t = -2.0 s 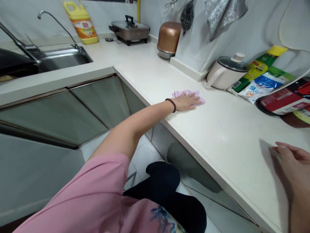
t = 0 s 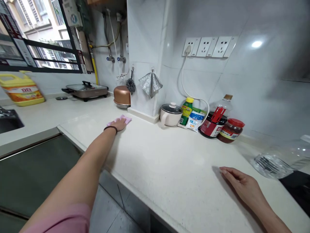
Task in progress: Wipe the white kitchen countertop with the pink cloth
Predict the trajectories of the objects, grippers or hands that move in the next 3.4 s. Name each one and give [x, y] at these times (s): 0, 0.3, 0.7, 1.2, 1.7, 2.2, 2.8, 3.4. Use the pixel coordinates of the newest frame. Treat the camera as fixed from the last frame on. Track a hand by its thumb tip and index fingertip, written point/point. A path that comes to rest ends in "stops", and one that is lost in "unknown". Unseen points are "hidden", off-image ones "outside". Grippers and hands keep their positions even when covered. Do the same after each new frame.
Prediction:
pink cloth: [121, 121] [108, 126] [110, 135] [169, 186] [129, 162] [97, 143] [197, 213] [175, 141]
left hand: [127, 124]/[127, 120] [114, 128]/[115, 124] [116, 139]/[120, 132] [176, 207]/[182, 187] [135, 170]/[142, 158] [103, 147]/[108, 138] outside/[215, 227] [180, 147]/[181, 141]
right hand: [223, 173]/[221, 170] [223, 171]/[219, 169] [222, 171]/[216, 169] [220, 170]/[215, 167] [221, 170]/[217, 167] [221, 170]/[216, 168] [225, 170]/[219, 168] [226, 171]/[220, 169]

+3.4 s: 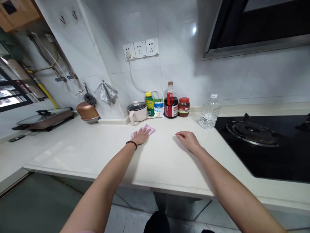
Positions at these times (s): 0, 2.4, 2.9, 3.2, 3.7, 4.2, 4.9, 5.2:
pink cloth: [144, 131] [167, 148] [167, 148] [167, 148] [167, 149] [166, 144] [171, 123] [176, 132]
right hand: [178, 136]/[175, 137] [179, 137]/[179, 136] [178, 137]/[178, 136] [179, 137]/[178, 136] [173, 139]/[174, 138] [160, 152]/[155, 146] [165, 124]/[164, 121] [170, 134]/[168, 129]

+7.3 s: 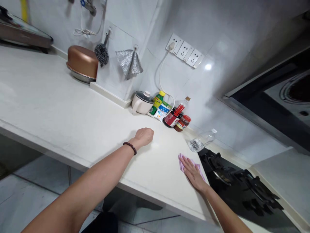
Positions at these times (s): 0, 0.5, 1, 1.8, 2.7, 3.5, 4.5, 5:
pink cloth: [190, 168] [200, 180] [196, 159] [198, 189] [164, 162] [198, 163] [167, 139] [162, 130]
right hand: [184, 170]/[181, 159] [193, 184]/[188, 171] [190, 158]/[187, 152] [192, 197]/[186, 181] [155, 169]/[150, 158] [191, 158]/[190, 153] [159, 137]/[158, 132] [155, 127]/[155, 124]

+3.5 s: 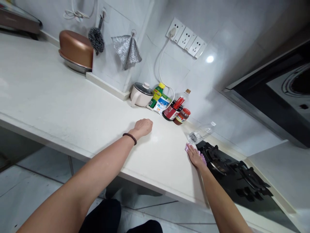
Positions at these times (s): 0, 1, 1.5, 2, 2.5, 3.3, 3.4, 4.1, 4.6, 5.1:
pink cloth: [195, 154] [166, 131] [161, 122] [166, 133] [193, 152] [150, 143] [156, 144] [199, 168] [153, 158] [183, 178]
right hand: [189, 150]/[188, 145] [158, 130]/[157, 125] [154, 120]/[154, 116] [158, 133]/[157, 127] [186, 149]/[185, 144] [138, 147]/[135, 137] [147, 148]/[144, 138] [189, 164]/[188, 156] [141, 164]/[139, 150] [171, 185]/[168, 169]

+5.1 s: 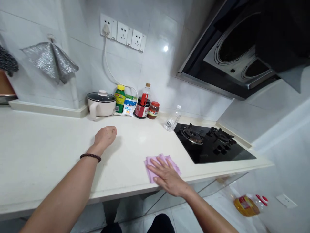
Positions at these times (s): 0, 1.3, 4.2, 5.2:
pink cloth: [162, 168] [187, 147] [141, 146] [164, 128]
left hand: [112, 133]/[115, 136] [114, 134]/[116, 137] [115, 134]/[118, 136] [123, 139]/[125, 144]
right hand: [153, 180]/[147, 166] [181, 149]/[178, 144] [171, 163]/[163, 163] [162, 130]/[160, 127]

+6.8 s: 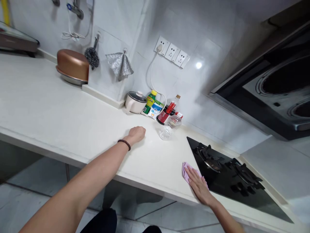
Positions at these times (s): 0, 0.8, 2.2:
pink cloth: [193, 175] [182, 147] [183, 171]
left hand: [141, 133]/[143, 136] [143, 133]/[145, 135] [177, 132]/[169, 119]
right hand: [188, 180]/[185, 169] [179, 147]/[178, 142] [172, 175]/[172, 162]

